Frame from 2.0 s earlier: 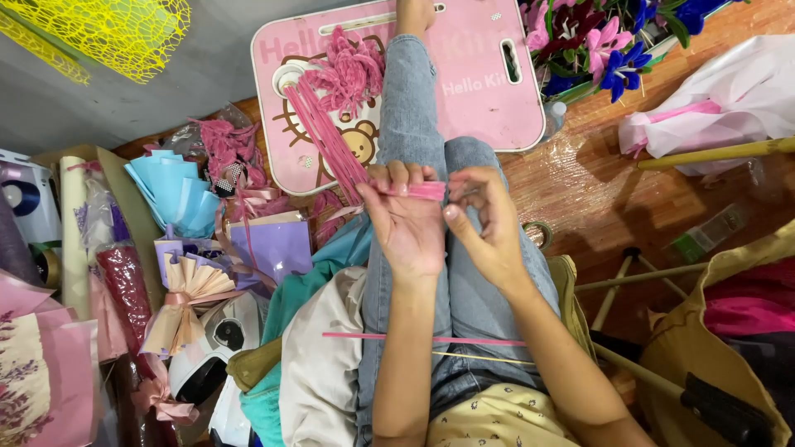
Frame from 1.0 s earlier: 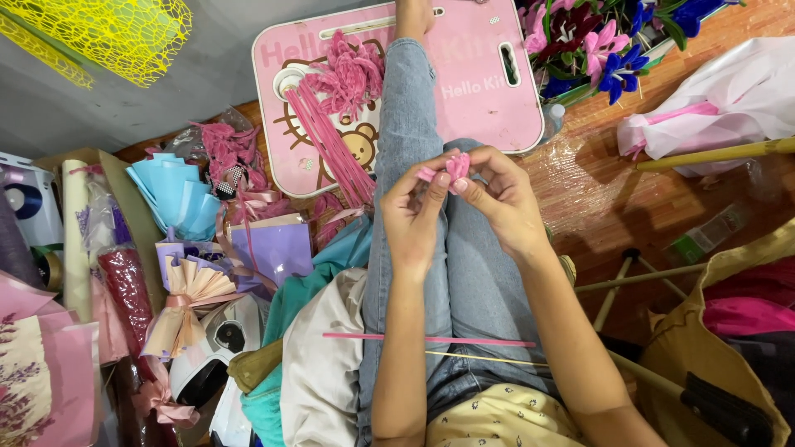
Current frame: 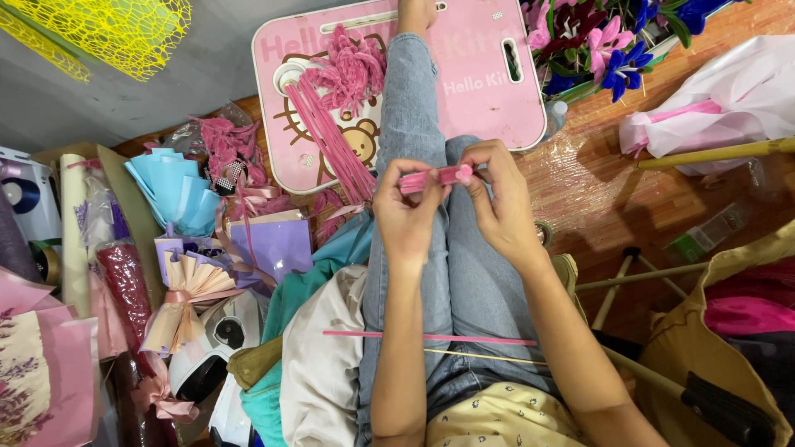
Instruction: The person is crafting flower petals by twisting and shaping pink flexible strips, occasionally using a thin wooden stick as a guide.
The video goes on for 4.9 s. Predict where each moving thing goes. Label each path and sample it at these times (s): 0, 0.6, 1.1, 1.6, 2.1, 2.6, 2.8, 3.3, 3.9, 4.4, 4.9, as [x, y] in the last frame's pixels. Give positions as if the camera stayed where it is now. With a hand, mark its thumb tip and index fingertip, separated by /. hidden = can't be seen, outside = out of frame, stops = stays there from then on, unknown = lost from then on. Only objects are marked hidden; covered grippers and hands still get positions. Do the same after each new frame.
folded pink pipe cleaner bundle: [439, 178] [449, 171] [395, 170] [372, 174] [428, 166] [448, 173] [445, 180] [449, 192] [458, 179] [372, 178] [368, 184]
long pink pipe cleaner: [430, 337] [430, 337] [425, 334] [502, 302] [450, 281] [448, 158] [445, 163] [474, 170] [490, 161] [397, 165] [406, 178]
left hand: [438, 171]/[432, 166] [446, 163]/[445, 160] [398, 166]/[390, 153] [368, 179]/[356, 174] [418, 177]/[416, 160] [455, 169]/[439, 158] [451, 170]/[439, 164] [487, 181]/[464, 170] [481, 175]/[484, 152] [364, 175]/[374, 154] [361, 181]/[372, 165]
right hand: [463, 168]/[460, 168] [476, 164]/[476, 164] [444, 343]/[444, 333] [521, 313]/[512, 318] [513, 289]/[500, 296] [476, 192]/[460, 202] [475, 186]/[459, 202] [477, 184]/[481, 165] [485, 169]/[494, 162] [457, 280]/[470, 200] [554, 205]/[518, 199]

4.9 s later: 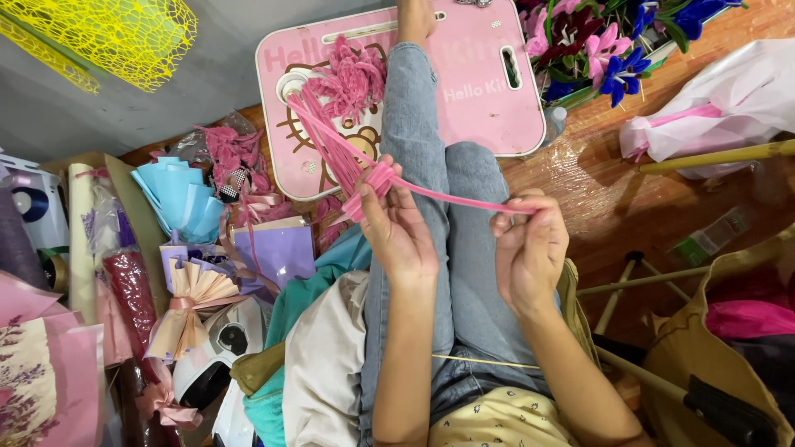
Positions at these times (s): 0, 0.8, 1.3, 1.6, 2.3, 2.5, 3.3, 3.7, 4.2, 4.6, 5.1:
folded pink pipe cleaner bundle: [368, 191] [463, 219] [465, 223] [456, 215] [425, 187] [410, 183] [351, 206] [355, 207] [385, 202] [337, 184] [286, 198]
long pink pipe cleaner: [404, 185] [531, 183] [533, 184] [522, 199] [529, 153] [497, 151] [444, 185] [456, 183] [472, 166] [441, 172] [435, 185]
left hand: [361, 188]/[372, 173] [486, 223]/[495, 224] [482, 228]/[495, 228] [478, 223]/[492, 215] [435, 177]/[446, 170] [407, 180]/[410, 175] [348, 195]/[350, 193] [356, 194]/[359, 193] [377, 195]/[389, 198] [337, 169]/[362, 182] [290, 186]/[307, 184]
right hand: [551, 210]/[515, 205] [578, 106]/[531, 86] [572, 138]/[518, 120] [587, 133]/[566, 168] [615, 105]/[578, 114] [567, 112]/[549, 117] [516, 156]/[498, 142] [520, 156]/[500, 132] [547, 134]/[551, 141] [506, 161]/[518, 168] [500, 177]/[498, 167]

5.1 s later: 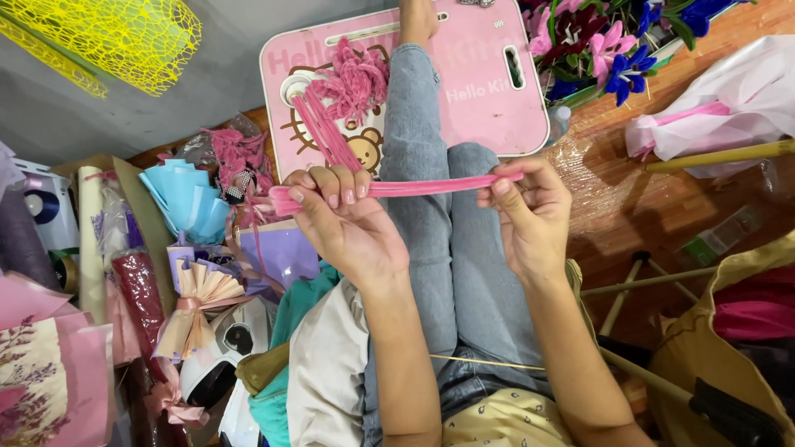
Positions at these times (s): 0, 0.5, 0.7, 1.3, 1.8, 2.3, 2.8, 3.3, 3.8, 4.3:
folded pink pipe cleaner bundle: [288, 200] [298, 226] [275, 248] [269, 238] [288, 236] [365, 175] [414, 204] [429, 193] [430, 194] [427, 234]
long pink pipe cleaner: [437, 186] [431, 211] [419, 232] [401, 237] [413, 232] [467, 190] [553, 252] [564, 274] [583, 250] [537, 166]
left hand: [293, 188]/[309, 186] [296, 220]/[310, 217] [280, 239]/[282, 225] [249, 243]/[289, 237] [273, 233]/[306, 239] [386, 179]/[381, 162] [443, 201]/[442, 192] [474, 200]/[470, 200] [475, 204]/[467, 190] [474, 199]/[472, 221]
right hand: [503, 178]/[501, 168] [487, 187]/[484, 194] [480, 212]/[477, 227] [453, 229]/[448, 236] [477, 220]/[473, 225] [539, 193]/[533, 197] [482, 233]/[497, 217] [500, 234]/[484, 223] [484, 225]/[483, 213] [474, 201]/[475, 198]

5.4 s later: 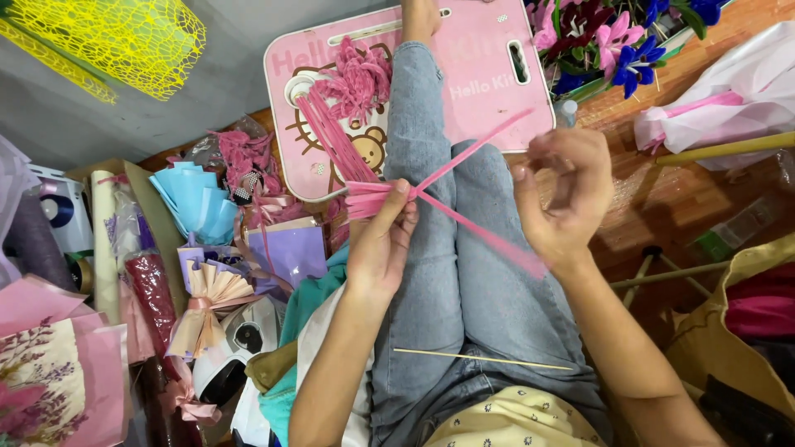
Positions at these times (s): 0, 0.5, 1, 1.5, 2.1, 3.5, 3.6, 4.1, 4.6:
folded pink pipe cleaner bundle: [374, 197] [389, 208] [383, 209] [408, 236] [432, 238] [459, 176] [454, 175] [477, 196] [432, 201]
long pink pipe cleaner: [420, 191] [434, 206] [429, 208] [450, 212] [454, 218] [457, 209] [451, 209] [454, 228] [415, 217]
left hand: [406, 183]/[395, 190] [421, 192]/[411, 203] [417, 191]/[408, 196] [443, 207]/[434, 228] [464, 219]/[458, 227] [459, 204]/[452, 204] [456, 200]/[445, 207] [469, 220]/[453, 223] [427, 208]/[431, 211]
right hand: [519, 164]/[545, 135] [445, 196]/[432, 202] [426, 193]/[427, 197] [442, 211]/[446, 206] [452, 213]/[447, 207] [471, 213]/[481, 201] [493, 208]/[506, 170] [500, 195]/[508, 165] [480, 212]/[489, 210]

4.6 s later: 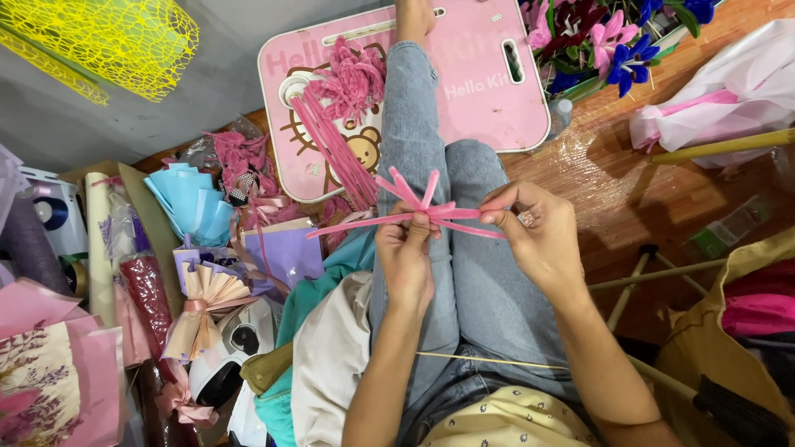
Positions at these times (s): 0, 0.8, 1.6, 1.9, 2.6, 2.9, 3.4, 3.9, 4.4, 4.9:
folded pink pipe cleaner bundle: [426, 201] [449, 206] [429, 214] [461, 218] [487, 231] [504, 240] [504, 261] [441, 191] [446, 191] [448, 202]
long pink pipe cleaner: [410, 217] [417, 218] [409, 206] [439, 215] [456, 230] [474, 244] [481, 279] [418, 217] [421, 214] [425, 224]
left hand: [421, 208]/[426, 211] [436, 207]/[433, 217] [414, 203]/[419, 212] [449, 211]/[440, 219] [473, 227]/[464, 233] [493, 246]/[474, 251] [493, 265]/[478, 274] [439, 204]/[430, 204] [439, 206]/[437, 199] [449, 215]/[449, 216]
right hand: [474, 212]/[483, 210] [470, 210]/[472, 195] [466, 235]/[468, 252] [497, 206]/[496, 199] [513, 196]/[514, 200] [511, 223]/[499, 175] [503, 208]/[506, 209] [487, 200]/[485, 196] [502, 185]/[499, 193] [483, 203]/[495, 207]

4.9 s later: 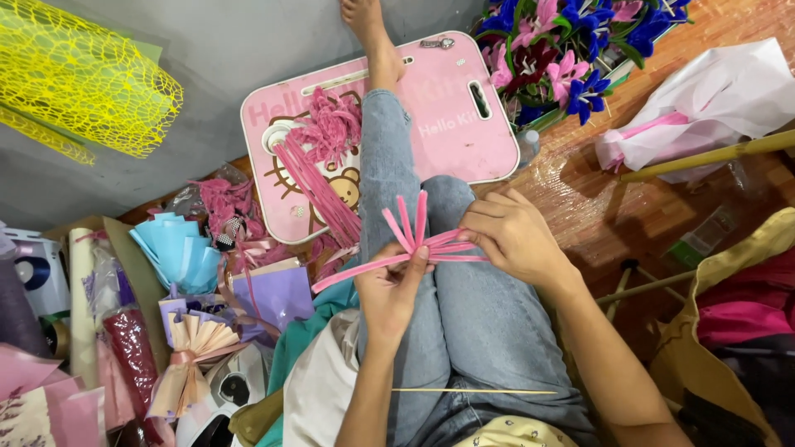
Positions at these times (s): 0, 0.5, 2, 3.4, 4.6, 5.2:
folded pink pipe cleaner bundle: [424, 236] [422, 239] [350, 252] [439, 326] [435, 322] [438, 305]
long pink pipe cleaner: [404, 258] [403, 260] [332, 256] [430, 307] [421, 306] [422, 304]
thin wooden stick: [473, 391] [473, 391] [459, 376] [497, 226] [507, 254] [517, 233]
left hand: [426, 249]/[426, 249] [419, 248]/[421, 256] [339, 258]/[341, 267] [432, 315]/[421, 326] [422, 308]/[415, 325] [410, 304]/[414, 318]
right hand: [456, 235]/[468, 238] [462, 243]/[460, 253] [444, 383]/[460, 386] [482, 223]/[465, 225] [490, 249]/[462, 247] [487, 216]/[480, 205]

